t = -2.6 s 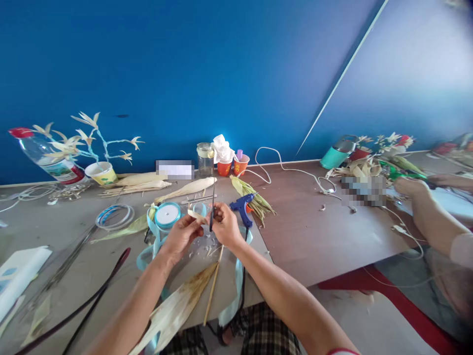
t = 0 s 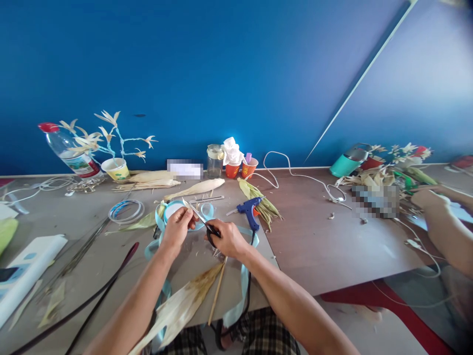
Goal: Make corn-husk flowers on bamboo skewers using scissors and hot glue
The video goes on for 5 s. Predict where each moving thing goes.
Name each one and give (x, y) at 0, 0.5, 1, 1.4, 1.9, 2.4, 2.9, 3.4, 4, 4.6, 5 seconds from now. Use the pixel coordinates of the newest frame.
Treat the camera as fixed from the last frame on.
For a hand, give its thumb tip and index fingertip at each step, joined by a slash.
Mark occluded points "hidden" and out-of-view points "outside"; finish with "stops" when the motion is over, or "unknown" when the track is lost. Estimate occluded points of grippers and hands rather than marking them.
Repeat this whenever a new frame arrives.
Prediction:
black-handled scissors: (207, 226) (208, 226) (208, 226) (208, 225) (216, 217) (223, 215) (233, 201) (232, 207) (227, 223) stops
small corn-husk petal piece: (188, 206) (190, 207) (192, 207) (192, 207) (192, 208) (191, 212) (187, 212) (197, 210) (212, 222) (212, 226) (221, 214)
left hand: (193, 209)/(195, 218) (197, 212)/(197, 221) (199, 214)/(199, 223) (199, 213)/(198, 223) (199, 214)/(194, 216) (197, 213)/(193, 208) (193, 209)/(189, 209) (209, 218)/(207, 227) (223, 233)/(216, 244) (220, 234)/(214, 245) (199, 222)/(196, 223)
right hand: (209, 235)/(203, 227) (207, 236)/(205, 228) (206, 237)/(204, 229) (207, 235)/(203, 229) (217, 225)/(218, 212) (225, 223)/(224, 214) (230, 213)/(238, 196) (228, 210)/(229, 204) (224, 213)/(221, 207) (213, 220)/(215, 224) (223, 209)/(224, 214)

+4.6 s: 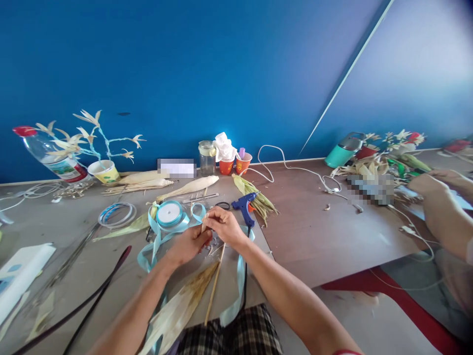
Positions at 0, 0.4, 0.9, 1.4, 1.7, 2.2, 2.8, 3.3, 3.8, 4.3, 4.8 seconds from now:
small corn-husk petal piece: (205, 225) (215, 212) (215, 210) (215, 212) (216, 210) (212, 213) (214, 213) (213, 211) stops
thin stem with husk tip: hidden hidden (191, 204) (204, 202) (212, 207) (210, 207) (206, 204) (207, 204) (204, 205) (207, 206) (208, 206)
left hand: (214, 233)/(208, 244) (193, 222)/(190, 222) (186, 213)/(185, 218) (198, 215)/(196, 219) (208, 222)/(206, 224) (205, 219)/(207, 218) stops
right hand: (205, 219)/(208, 222) (216, 207)/(218, 212) (216, 207)/(218, 211) (220, 208)/(222, 211) (222, 206)/(224, 210) (217, 209)/(218, 216) (218, 207)/(221, 211) (217, 208)/(217, 211) (214, 210)/(216, 213) (217, 206)/(217, 211) (216, 206)/(218, 211)

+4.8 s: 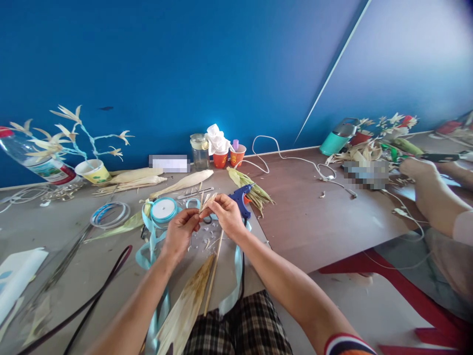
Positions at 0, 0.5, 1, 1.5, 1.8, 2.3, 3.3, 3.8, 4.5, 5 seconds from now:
right hand: (209, 201)/(211, 206) (208, 203)/(208, 207) (199, 213)/(205, 207) (202, 210)/(201, 213) (205, 210)/(204, 209) (205, 212)/(209, 198) (204, 211)/(211, 197) (204, 211)/(208, 200) (205, 206)/(207, 213) (207, 205)/(210, 215)

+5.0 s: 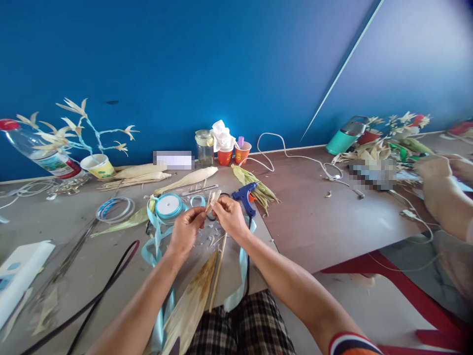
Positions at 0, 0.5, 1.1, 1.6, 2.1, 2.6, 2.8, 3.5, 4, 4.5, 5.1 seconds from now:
small corn-husk petal piece: (212, 201) (212, 200) (209, 200) (188, 194) (167, 191) (166, 190) (166, 191) (171, 192) stops
blue hot glue gun: (245, 196) (245, 196) (245, 196) (239, 194) (242, 193) (241, 194) (242, 190) (247, 179) (210, 203) (202, 210) (202, 209)
left hand: (207, 213)/(208, 212) (205, 211)/(205, 215) (203, 210)/(202, 214) (189, 203)/(187, 206) (171, 200)/(170, 205) (173, 201)/(171, 204) (172, 200)/(171, 203) (177, 200)/(174, 203) (175, 201)/(175, 203) (176, 200)/(176, 204) (179, 200)/(178, 203)
right hand: (213, 202)/(216, 212) (211, 201)/(213, 211) (211, 202)/(211, 211) (238, 190)/(239, 183) (241, 201)/(249, 189) (243, 201)/(250, 185) (244, 196)/(252, 179) (250, 188)/(241, 183) (216, 209)/(206, 211) (199, 223)/(200, 224) (199, 221)/(203, 225)

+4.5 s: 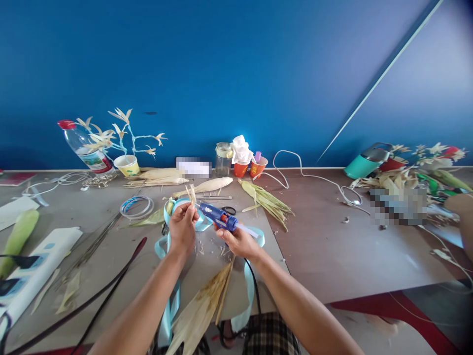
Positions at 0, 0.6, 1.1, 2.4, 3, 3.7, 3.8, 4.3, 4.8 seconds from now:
small corn-husk petal piece: (191, 194) (194, 195) (195, 195) (193, 194) (193, 193) (201, 197) (203, 198) (205, 199) (216, 204)
blue hot glue gun: (220, 218) (221, 217) (219, 218) (221, 217) (222, 216) (252, 199) (252, 200) (251, 206) (254, 207)
left hand: (195, 205)/(194, 208) (199, 205)/(197, 208) (198, 205)/(196, 208) (199, 205)/(195, 205) (198, 204)/(195, 204) (206, 208)/(201, 207) (207, 209)/(202, 208) (208, 211)/(204, 208) (218, 215)/(213, 212)
right hand: (216, 230)/(216, 231) (216, 228)/(218, 232) (214, 229)/(219, 232) (216, 229)/(222, 232) (218, 227)/(223, 230) (248, 207)/(256, 204) (248, 208)/(257, 204) (246, 202)/(244, 196) (220, 212)/(217, 212)

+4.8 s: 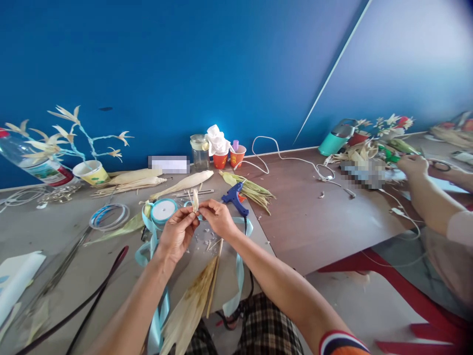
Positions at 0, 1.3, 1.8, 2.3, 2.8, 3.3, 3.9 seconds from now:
small corn-husk petal piece: (194, 201) (194, 201) (194, 202) (203, 206) stops
right hand: (200, 209)/(197, 210) (196, 211)/(198, 209) (200, 208)/(199, 206) (205, 203)/(207, 214) (207, 203)/(210, 209) (212, 204)/(215, 206) (204, 203)/(204, 213)

